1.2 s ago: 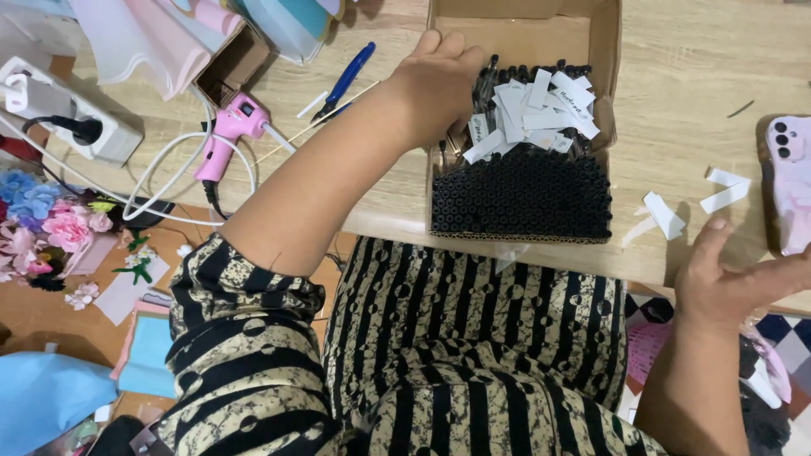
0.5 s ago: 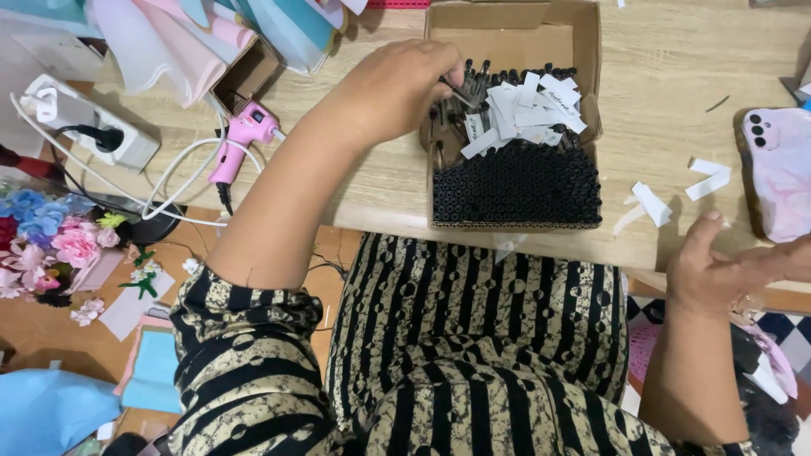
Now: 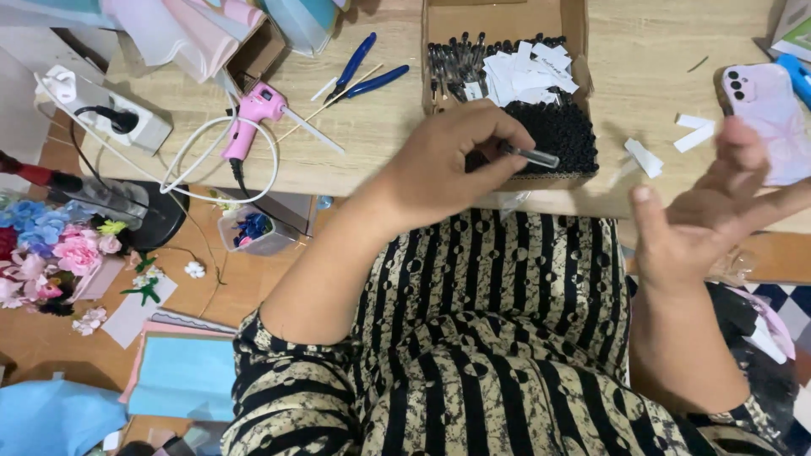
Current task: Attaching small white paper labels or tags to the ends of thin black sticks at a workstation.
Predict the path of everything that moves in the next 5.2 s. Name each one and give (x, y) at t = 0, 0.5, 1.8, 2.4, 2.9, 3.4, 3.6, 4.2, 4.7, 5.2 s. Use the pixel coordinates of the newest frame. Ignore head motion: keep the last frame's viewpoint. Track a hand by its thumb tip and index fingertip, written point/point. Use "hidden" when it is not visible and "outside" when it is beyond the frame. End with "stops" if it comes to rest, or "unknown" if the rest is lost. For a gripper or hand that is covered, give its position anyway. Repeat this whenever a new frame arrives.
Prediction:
thin black stick with clear barrel: (526, 155) (536, 215) (520, 197) (536, 213) (543, 224) (545, 227) (543, 225) (561, 228) (560, 221) (558, 217)
small translucent label: hidden (725, 147) (608, 187) (562, 233) (551, 242) (552, 244) (550, 242) hidden hidden hidden
left hand: (517, 160)/(526, 151) (551, 233)/(560, 217) (519, 228)/(513, 199) (532, 246)/(526, 216) (537, 258)/(532, 223) (539, 259)/(535, 226) (537, 259)/(535, 225) (552, 262)/(552, 235) (548, 254)/(547, 223) (544, 255)/(546, 220)
right hand: (643, 180)/outside (557, 219)/(724, 196) (613, 224)/(637, 192) (583, 228)/(605, 211) (564, 230)/(630, 158) (561, 231)/(616, 147) (558, 230)/(611, 146) (551, 232)/(598, 139) (570, 220)/(600, 144) (562, 229)/(580, 173)

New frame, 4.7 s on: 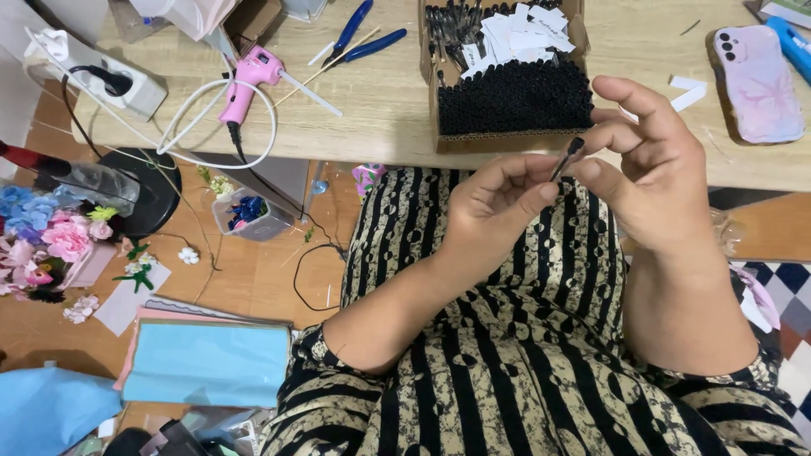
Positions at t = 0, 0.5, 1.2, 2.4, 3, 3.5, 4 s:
thin black stick with clear barrel: (564, 163) (562, 159) (572, 168) (577, 172) (556, 188) (540, 208) (539, 234)
left hand: (553, 196)/(552, 164) (548, 195)/(550, 160) (553, 203)/(550, 166) (551, 203)/(563, 181) (537, 198)/(535, 154) (543, 219)/(546, 202) (534, 240)/(557, 234)
right hand: (573, 164)/(603, 85) (565, 173)/(583, 115) (571, 179)/(577, 155) (569, 185)/(563, 165) (551, 202)/(546, 189) (547, 234)/(541, 210) (553, 245)/(530, 243)

